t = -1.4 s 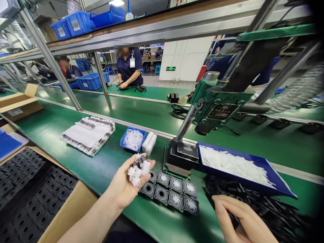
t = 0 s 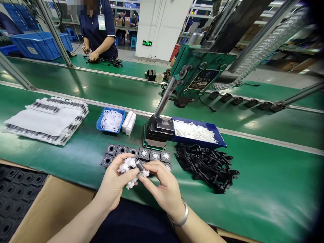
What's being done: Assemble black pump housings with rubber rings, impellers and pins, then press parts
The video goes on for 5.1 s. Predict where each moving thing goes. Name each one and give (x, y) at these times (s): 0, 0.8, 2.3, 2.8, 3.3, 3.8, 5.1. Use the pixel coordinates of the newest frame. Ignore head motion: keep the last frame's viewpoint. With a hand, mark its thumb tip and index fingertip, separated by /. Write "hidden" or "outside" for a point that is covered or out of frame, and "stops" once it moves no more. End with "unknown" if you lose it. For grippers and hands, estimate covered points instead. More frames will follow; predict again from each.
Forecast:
bunch of white impellers with magnets: (131, 170) (122, 170) (114, 169) (106, 165) (107, 169) (102, 170) (102, 169)
white impeller with magnet: (142, 169) hidden (132, 153) stops
white impeller with magnet: hidden hidden (126, 176) (133, 163) (131, 166) stops
left hand: (139, 169)/(133, 157) (130, 178)/(125, 156) (118, 170)/(116, 160) (114, 169)/(111, 158) (114, 174)/(108, 156) (107, 174)/(109, 162) (106, 173)/(105, 158)
right hand: (141, 177)/(141, 170) (136, 175)/(133, 153) (118, 189)/(119, 166) (134, 165)/(132, 160) (124, 175)/(119, 157) (123, 151)/(121, 148) (108, 185)/(108, 166)

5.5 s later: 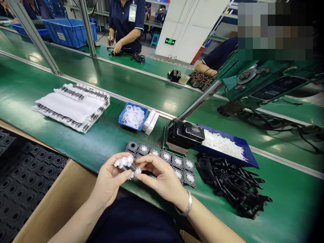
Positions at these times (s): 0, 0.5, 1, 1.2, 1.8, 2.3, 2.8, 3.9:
bunch of white impellers with magnets: (125, 163) (115, 160) (120, 161) (128, 165) (117, 159) (121, 161) (104, 154) hidden
white impeller with magnet: (135, 169) (149, 157) (138, 161) stops
white impeller with magnet: hidden hidden hidden (133, 165) (133, 144) stops
set of black square pump housings: (160, 161) (160, 161) (160, 161) (160, 161) (160, 161) (160, 161) (160, 161) (151, 157)
left hand: (131, 170)/(127, 155) (125, 161)/(120, 152) (127, 166)/(123, 153) (132, 172)/(126, 151) (123, 165)/(119, 151) (125, 171)/(123, 158) (108, 157)/(106, 144) (143, 171)/(152, 145)
right hand: (136, 177)/(136, 164) (149, 157)/(145, 154) (138, 169)/(133, 156) (132, 175)/(127, 159) (132, 146)/(130, 143) (123, 165)/(122, 154) (124, 168)/(125, 157) (172, 183)/(178, 153)

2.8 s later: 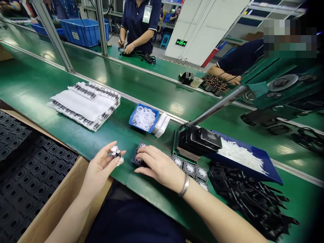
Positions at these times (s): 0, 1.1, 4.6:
set of black square pump housings: (171, 166) (165, 161) (172, 164)
left hand: (120, 158)/(117, 144) (153, 175)/(165, 149) unknown
right hand: (136, 171)/(137, 159) (185, 191)/(192, 159) (261, 154)/(257, 154)

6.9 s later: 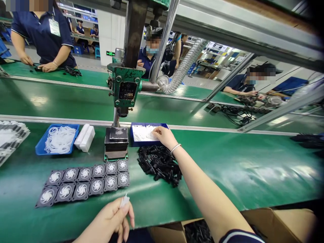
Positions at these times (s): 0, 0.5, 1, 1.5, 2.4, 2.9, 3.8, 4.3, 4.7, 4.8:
bunch of white pins: (125, 201) (123, 205) (122, 207) (122, 207) (108, 184) (107, 187) (115, 203) hidden hidden hidden
left hand: (130, 202)/(131, 219) (129, 204)/(129, 223) (127, 208)/(128, 223) (127, 208)/(126, 223) (115, 185)/(122, 176) (114, 186)/(122, 180) (124, 198)/(130, 205) unknown
right hand: (151, 133)/(154, 133) (154, 137)/(148, 136) (150, 139)/(149, 137) (152, 138)/(152, 135) (114, 189)/(115, 195) (117, 193)/(112, 195) (118, 196)/(120, 196) (118, 198)/(123, 193) (146, 165)/(141, 167) (143, 162)/(139, 162)

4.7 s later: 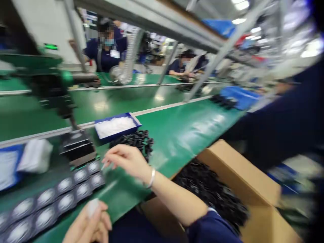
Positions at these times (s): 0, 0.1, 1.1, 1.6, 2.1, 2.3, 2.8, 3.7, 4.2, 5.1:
bunch of white pins: hidden hidden (88, 210) (87, 208) (85, 207) (85, 207) (86, 208) (75, 214) (72, 215) (71, 219)
thin white pin: (104, 166) (102, 163) (87, 165) hidden hidden hidden hidden hidden hidden hidden
thin white pin: hidden hidden hidden (87, 204) (90, 178) (89, 179) hidden hidden hidden hidden
right hand: (105, 160)/(103, 163) (103, 158)/(101, 159) (87, 165)/(88, 166) (83, 207)/(90, 208) (95, 174)/(91, 176) (92, 179)/(88, 180) (81, 206)/(84, 201) (72, 178)/(75, 173) (69, 208)/(75, 210) (62, 221)/(62, 214)

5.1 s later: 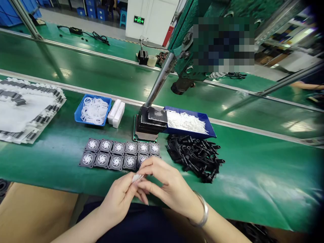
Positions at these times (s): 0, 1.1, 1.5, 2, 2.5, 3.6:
bunch of white pins: (137, 178) (124, 175) (123, 172) (119, 177) (120, 175) (109, 173)
thin white pin: hidden hidden (129, 171) (130, 157) hidden hidden
left hand: (139, 180)/(146, 188) (126, 175)/(134, 182) (125, 173)/(133, 180) (120, 176)/(127, 186) (122, 177)/(128, 188) (110, 174)/(119, 184)
right hand: (142, 179)/(142, 174) (132, 147)/(135, 142) (134, 165)/(134, 170) (134, 159)/(129, 158) (122, 176)/(122, 169) (116, 149)/(120, 140)

